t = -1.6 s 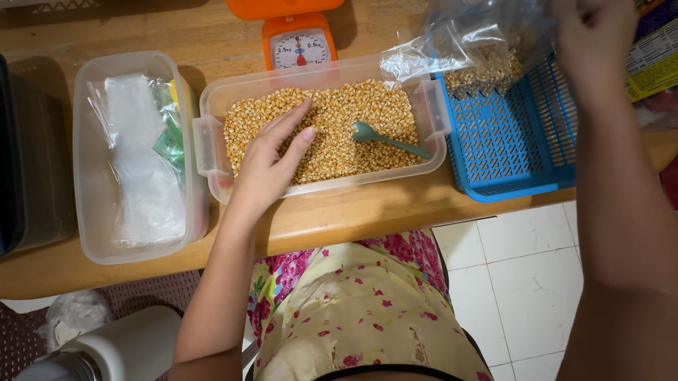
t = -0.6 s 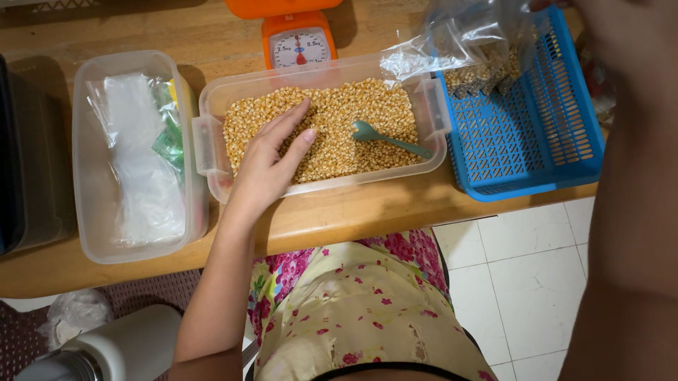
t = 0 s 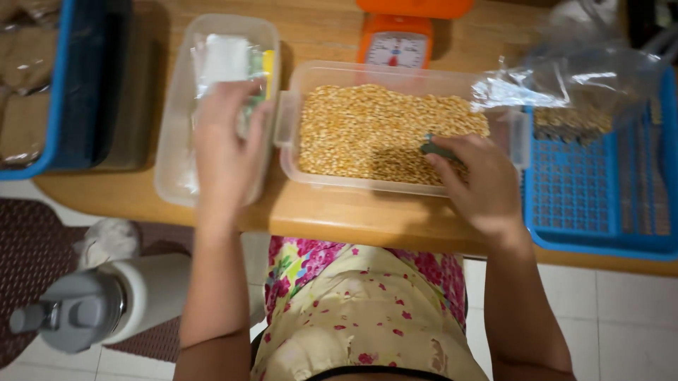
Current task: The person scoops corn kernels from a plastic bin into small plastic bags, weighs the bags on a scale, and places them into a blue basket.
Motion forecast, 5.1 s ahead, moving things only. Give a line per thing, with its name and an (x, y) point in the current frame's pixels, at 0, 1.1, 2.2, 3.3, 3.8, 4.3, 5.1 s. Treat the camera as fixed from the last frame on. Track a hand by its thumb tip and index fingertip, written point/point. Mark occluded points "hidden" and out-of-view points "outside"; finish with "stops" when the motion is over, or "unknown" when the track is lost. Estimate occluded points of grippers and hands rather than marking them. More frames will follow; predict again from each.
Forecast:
green plastic spoon: (445, 155) hidden (479, 170) stops
small clear plastic bag: (225, 101) (241, 144) (375, 125) (362, 110) (361, 103) stops
left hand: (266, 103)/(266, 83) (255, 128)/(260, 123) (283, 91)/(319, 115) (425, 146)/(407, 128) (423, 138)/(402, 131) (407, 129)/(399, 132) (406, 128)/(402, 132)
right hand: (431, 158)/(430, 142) (388, 170)/(400, 120) (459, 124)/(457, 115) (423, 122)/(415, 123) (408, 137)/(410, 132) (414, 131)/(406, 131) (419, 128)/(419, 129)

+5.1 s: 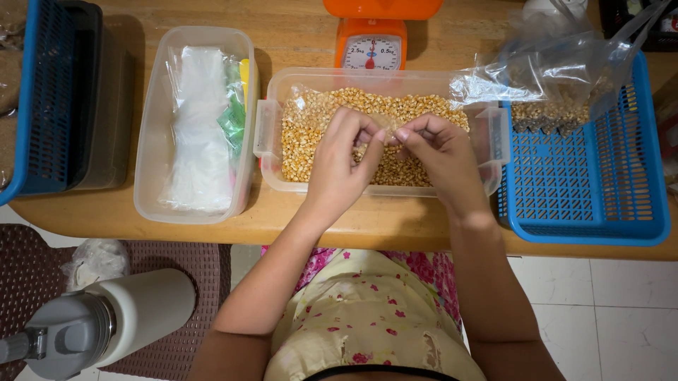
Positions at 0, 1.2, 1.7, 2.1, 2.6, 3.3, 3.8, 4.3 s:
green plastic spoon: (458, 171) (458, 171) (458, 171) (458, 171) (434, 151) (428, 150) (418, 153) (427, 140)
small clear plastic bag: (339, 112) (337, 112) (339, 112) (338, 112) (315, 104) (323, 106) stops
left hand: (384, 134)/(380, 138) (384, 146)/(380, 148) (379, 136)/(376, 141) (386, 136)/(388, 133) (289, 93)/(300, 92) (371, 119)/(374, 119) (378, 128)/(376, 128) (379, 128)/(381, 130)
right hand: (397, 133)/(398, 134) (392, 132)/(390, 147) (385, 148)/(387, 146) (396, 133)/(392, 146) (437, 159)/(442, 153) (432, 154)/(431, 150) (408, 158)/(402, 154) (437, 150)/(431, 137)

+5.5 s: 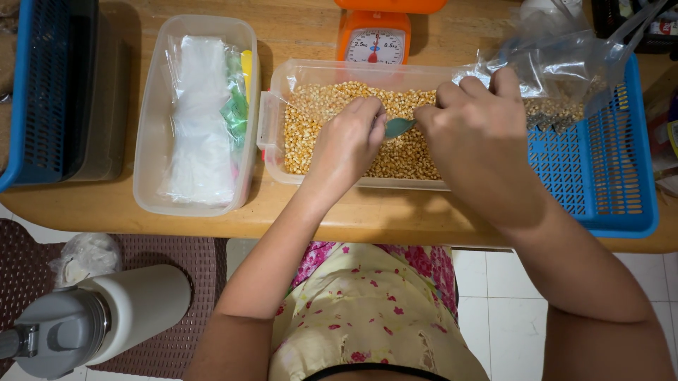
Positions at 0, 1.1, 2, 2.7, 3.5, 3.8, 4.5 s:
green plastic spoon: (411, 125) (415, 150) (424, 140) (410, 129) (440, 109) (445, 145) (421, 153)
right hand: (434, 116)/(435, 131) (407, 155)/(403, 155) (432, 151)/(426, 142) (418, 129)/(418, 128) (446, 101)/(450, 111) (450, 147)/(451, 145) (414, 154)/(408, 154)

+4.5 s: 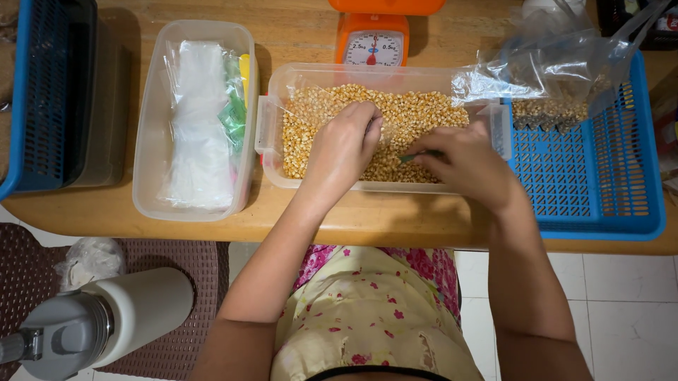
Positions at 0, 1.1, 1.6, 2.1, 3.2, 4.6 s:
green plastic spoon: (421, 156) (414, 132) (399, 129) (404, 122) (416, 155) (403, 128)
right hand: (413, 157)/(408, 157) (422, 137)/(420, 131) (411, 124)/(418, 131) (425, 114)/(427, 125) (408, 160)/(403, 159) (416, 121)/(420, 129)

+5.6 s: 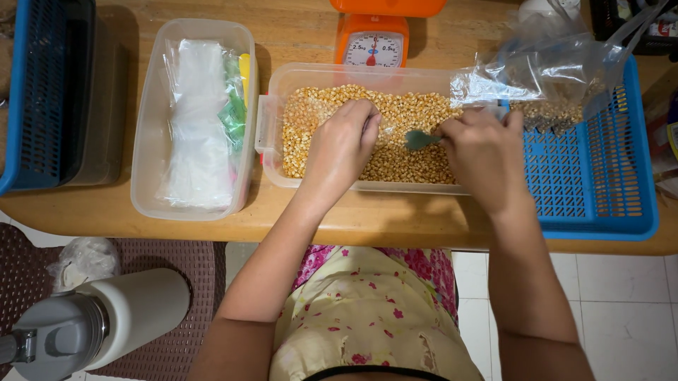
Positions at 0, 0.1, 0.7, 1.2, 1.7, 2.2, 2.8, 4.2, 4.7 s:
green plastic spoon: (434, 139) (428, 144) (422, 154) (423, 140) (405, 129) (385, 127) (436, 111) (427, 149) (419, 130)
right hand: (443, 139)/(447, 135) (432, 146)/(434, 142) (414, 158)/(410, 153) (430, 152)/(426, 140) (412, 133)/(414, 131) (393, 116)/(399, 125) (440, 98)/(448, 116) (433, 156)/(426, 146) (428, 134)/(427, 127)

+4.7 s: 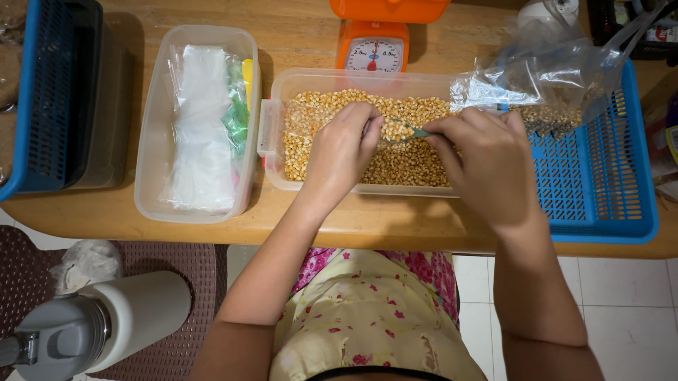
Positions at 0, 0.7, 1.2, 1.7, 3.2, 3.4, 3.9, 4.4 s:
green plastic spoon: (420, 133) (400, 127) (437, 140) (412, 160) (399, 128) (390, 128) (452, 116) (410, 159)
right hand: (429, 138)/(427, 131) (429, 122)/(428, 141) (448, 135)/(450, 134) (411, 160)/(408, 159) (414, 117)/(418, 129) (407, 116)/(411, 125) (458, 114)/(465, 120) (404, 143)/(400, 129)

